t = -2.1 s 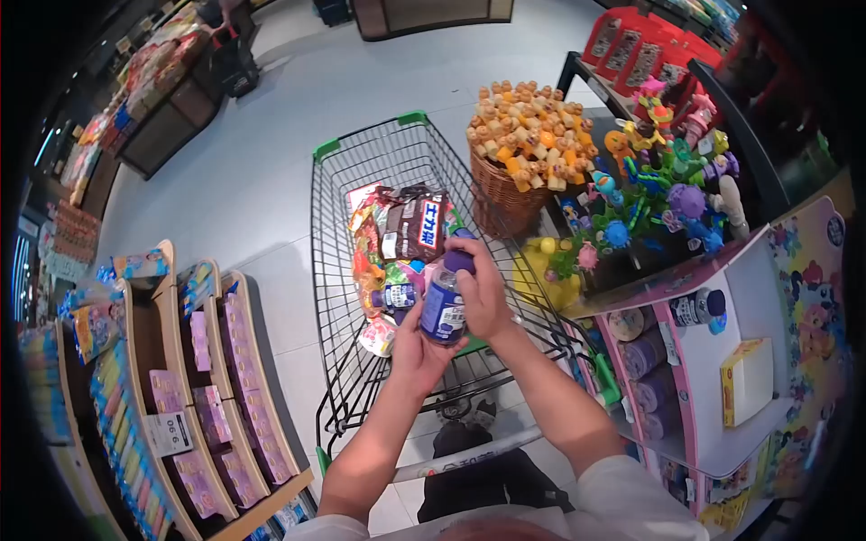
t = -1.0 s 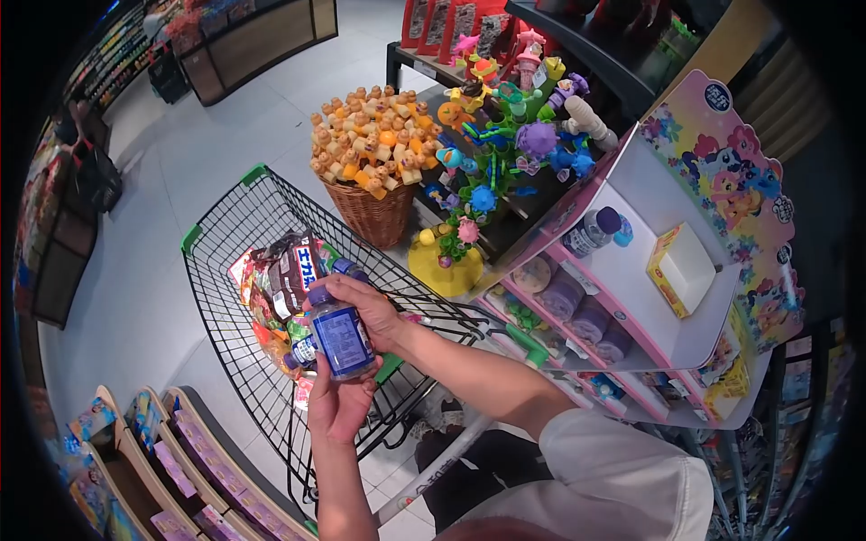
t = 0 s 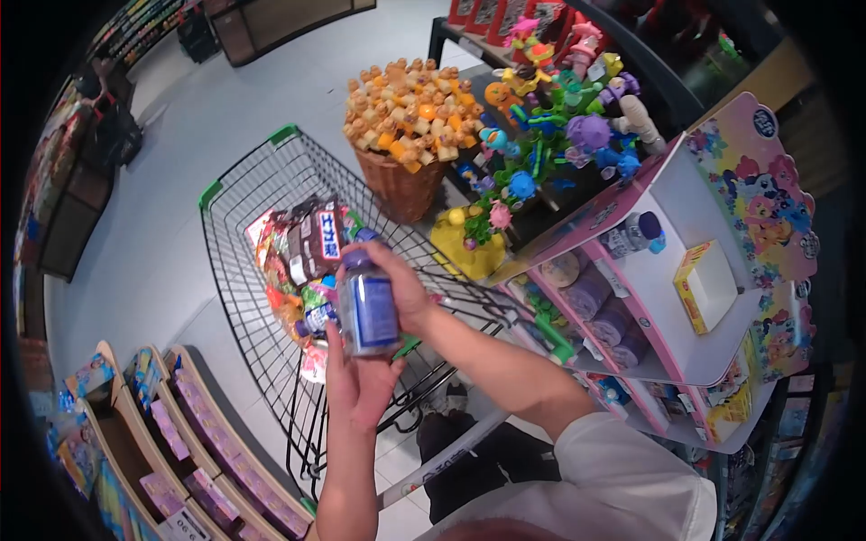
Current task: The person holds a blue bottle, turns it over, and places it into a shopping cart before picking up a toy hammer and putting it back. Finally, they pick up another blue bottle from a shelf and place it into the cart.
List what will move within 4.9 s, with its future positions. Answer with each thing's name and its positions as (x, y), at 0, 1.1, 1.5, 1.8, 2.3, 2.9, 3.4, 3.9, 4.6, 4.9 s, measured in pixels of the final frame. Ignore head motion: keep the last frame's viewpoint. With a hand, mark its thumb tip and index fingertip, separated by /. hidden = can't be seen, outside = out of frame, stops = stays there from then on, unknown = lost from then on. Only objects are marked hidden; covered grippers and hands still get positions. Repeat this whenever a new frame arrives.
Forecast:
blue bottle with purple cap: (368, 306) (303, 302) (316, 313) (347, 322) (375, 307) (381, 287) (382, 277) (381, 276) (363, 283) (361, 289)
left hand: (326, 327)/(372, 311) (343, 325)/(366, 311) (339, 321)/(376, 312) (331, 327)/(368, 322) (326, 326)/(373, 313) (338, 329)/(370, 320) (317, 330)/(351, 314) (319, 328)/(346, 322) (327, 329)/(332, 307) (351, 328)/(332, 309)
right hand: (371, 243)/(347, 253) (360, 252)/(352, 252) (354, 262)/(354, 257) (349, 277)/(352, 268) (348, 270)/(339, 263) (329, 312)/(317, 261) (317, 323)/(314, 257) (320, 322)/(317, 259) (335, 285)/(326, 267) (343, 274)/(332, 269)

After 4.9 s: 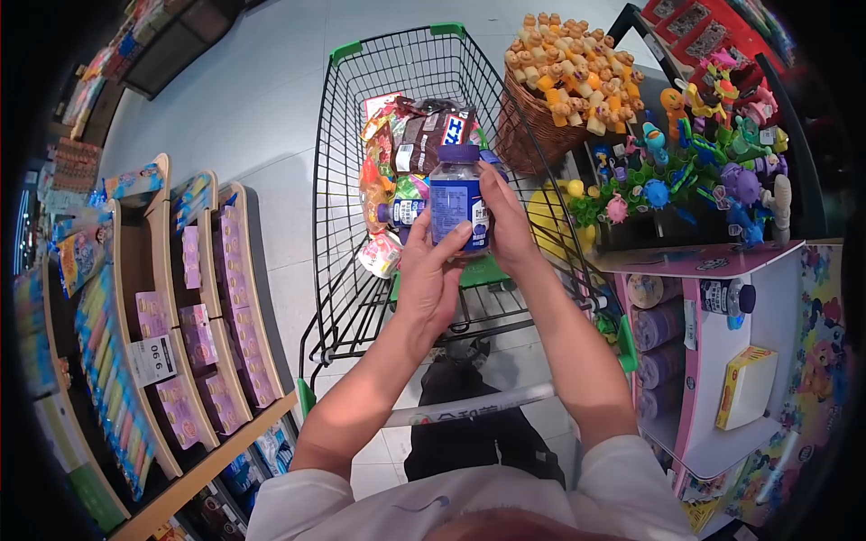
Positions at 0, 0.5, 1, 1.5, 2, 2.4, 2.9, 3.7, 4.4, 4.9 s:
blue bottle with purple cap: (459, 206) (444, 210) (422, 204) (474, 157) (473, 137) stops
left hand: (465, 228)/(447, 202) (468, 231)/(440, 207) (423, 211)/(475, 218) (444, 218)/(491, 227) (456, 226)/(475, 235) (462, 230)/(468, 243) (460, 224)/(465, 238) (418, 194)/(421, 205) (413, 201)/(422, 203) (412, 199)/(423, 201)
right hand: (484, 171)/(464, 164) (485, 170)/(459, 163) (502, 160)/(473, 148) (520, 157)/(535, 130) (489, 193)/(477, 188) (468, 205)/(458, 197) (468, 209)/(459, 201) (562, 90)/(586, 86) (579, 85)/(578, 71) (591, 56)/(592, 45)

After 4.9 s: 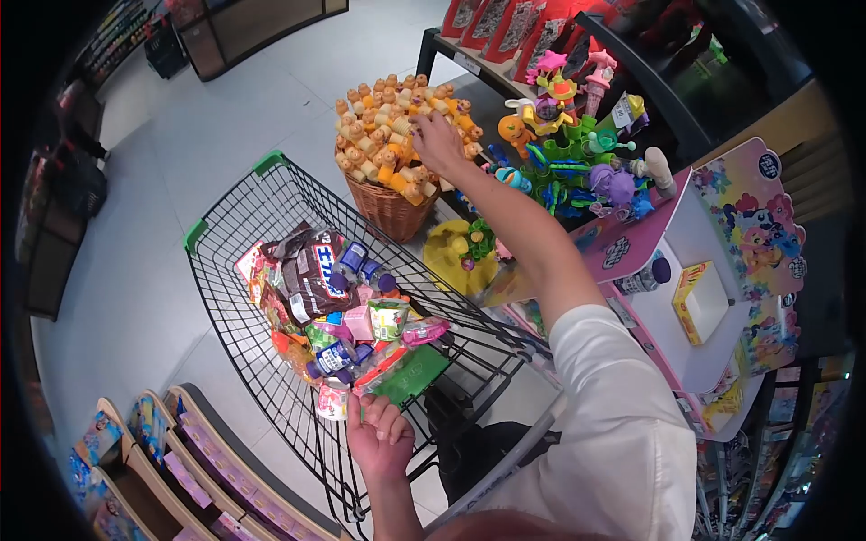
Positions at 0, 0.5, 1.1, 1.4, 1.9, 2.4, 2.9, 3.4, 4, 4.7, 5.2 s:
yellow toy hammer: (425, 119) (464, 125) (549, 324) (529, 341) (485, 350) (487, 323) (485, 316) (477, 322) (469, 325) (465, 333) (470, 326)
left hand: (349, 396)/(361, 402) (359, 394)/(369, 405) (350, 422)/(426, 377) (483, 486)/(499, 412) (463, 423)/(483, 415) (456, 398)/(458, 410) (439, 392)/(434, 387) (435, 391)/(425, 386) (432, 391)/(419, 396) (429, 392)/(416, 404) (431, 392)/(421, 396)
right hand: (416, 136)/(413, 121) (499, 92)/(503, 68) (689, 121)/(659, 77) (599, 153)/(576, 133) (572, 229)/(505, 203) (557, 217)/(522, 203) (585, 229)/(534, 199) (577, 223)/(533, 203) (562, 224)/(520, 203) (570, 228)/(523, 205) (559, 224)/(519, 205)

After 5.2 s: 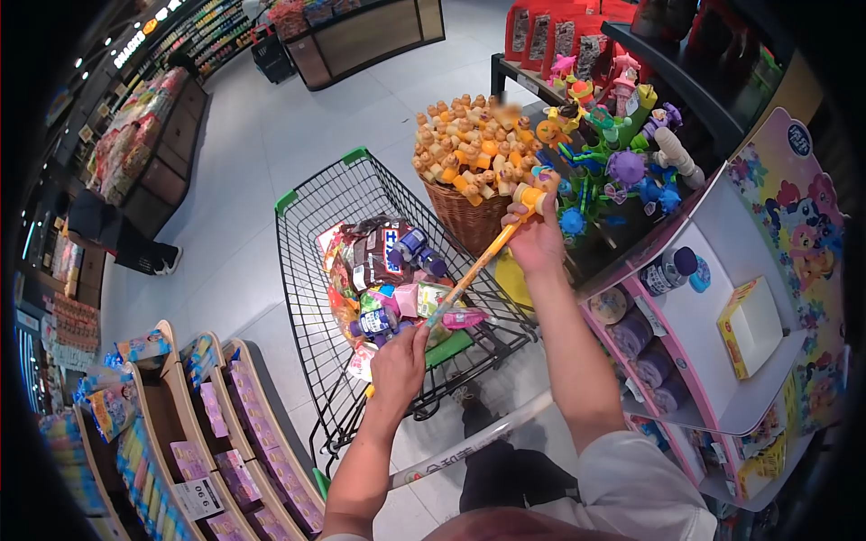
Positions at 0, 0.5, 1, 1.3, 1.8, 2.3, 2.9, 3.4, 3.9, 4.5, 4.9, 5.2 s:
yellow toy hammer: (468, 277) (461, 275) (472, 277) (473, 278) (473, 278) (472, 280) (468, 277) (466, 273) (473, 267) (485, 267) (476, 269) (482, 278)
left hand: (424, 331)/(418, 339) (416, 326)/(414, 325) (423, 329)/(423, 325) (424, 329)/(422, 325) (427, 331)/(425, 332) (430, 333)/(427, 338) (432, 335)/(424, 328) (421, 329)/(414, 323) (431, 335)/(425, 320) (441, 338)/(455, 333) (442, 337)/(451, 324) (448, 346)/(461, 324)
right hand: (560, 195)/(529, 182) (575, 200)/(527, 169) (589, 210)/(541, 164) (595, 215)/(543, 164) (585, 204)/(535, 172) (587, 207)/(539, 171) (576, 193)/(523, 170) (593, 197)/(532, 165) (537, 189)/(502, 172) (537, 190)/(508, 178) (525, 189)/(492, 178) (525, 188)/(499, 179)

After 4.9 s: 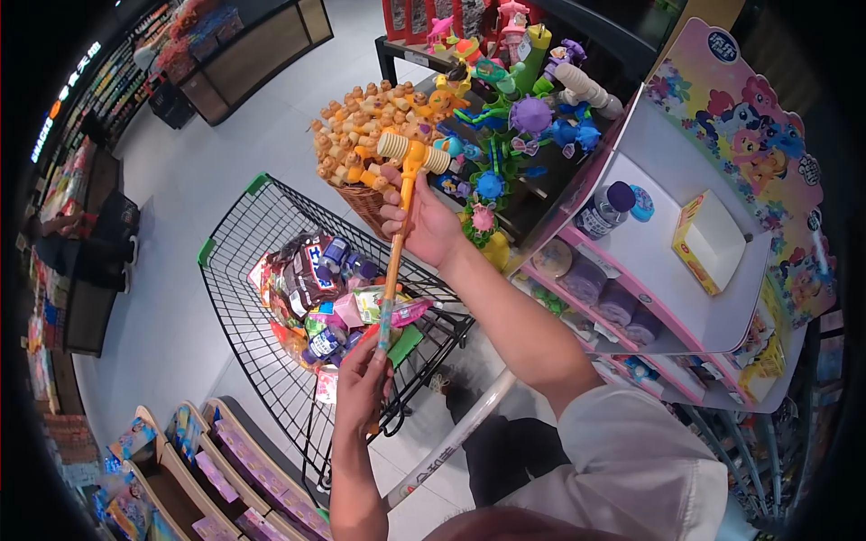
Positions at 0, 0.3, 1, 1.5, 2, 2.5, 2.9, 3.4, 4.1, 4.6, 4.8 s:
yellow toy hammer: (392, 270) (400, 279) (366, 285) (356, 288) (364, 273) (362, 259) (354, 264) (351, 274) (357, 282) (365, 275) (363, 275)
left hand: (380, 351)/(387, 333) (386, 361)/(395, 332) (333, 351)/(354, 320) (362, 358)/(354, 322) (370, 347)/(374, 332) (348, 340)/(358, 345) (349, 345)/(328, 333) (348, 351)/(334, 322) (343, 347)/(332, 340) (349, 345)/(341, 334) (348, 348)/(341, 334)
right hand: (422, 171)/(384, 170) (423, 170)/(391, 169) (400, 183)/(375, 191) (379, 196)/(353, 206) (369, 215)/(358, 189) (378, 195)/(359, 187) (377, 199)/(358, 192) (369, 206)/(348, 204) (395, 189)/(380, 187) (404, 182)/(379, 185) (406, 180)/(377, 180)

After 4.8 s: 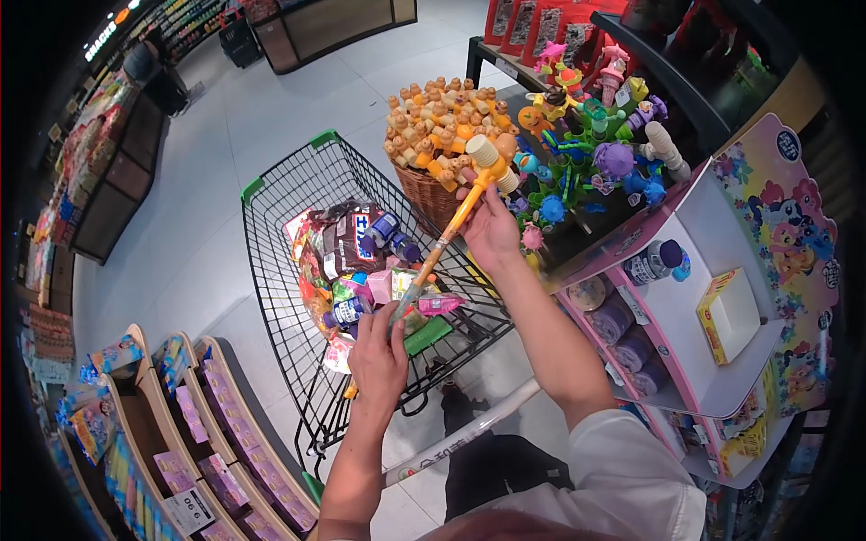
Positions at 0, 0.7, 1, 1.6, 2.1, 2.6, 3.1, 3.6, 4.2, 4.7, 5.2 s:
yellow toy hammer: (433, 258) (416, 258) (400, 254) (500, 71) (465, 110) (452, 142) hidden hidden hidden hidden hidden
left hand: (399, 324)/(395, 308) (381, 324)/(378, 305) (368, 317)/(362, 296) (386, 318)/(375, 296) (391, 324)/(386, 309) (379, 321)/(373, 304) (357, 396)/(352, 389) (343, 413)/(335, 409) (345, 392)/(346, 404) (345, 395)/(350, 409) (343, 400)/(350, 408)
right hand: (496, 182)/(466, 174) (461, 174)/(438, 168) (459, 154)/(441, 161) outside/(578, 3) (488, 85)/(492, 87) (452, 132)/(460, 121) (471, 233)/(478, 203) (530, 349)/(530, 312) (523, 321)/(520, 273) (534, 320)/(527, 272) (533, 314)/(522, 293)

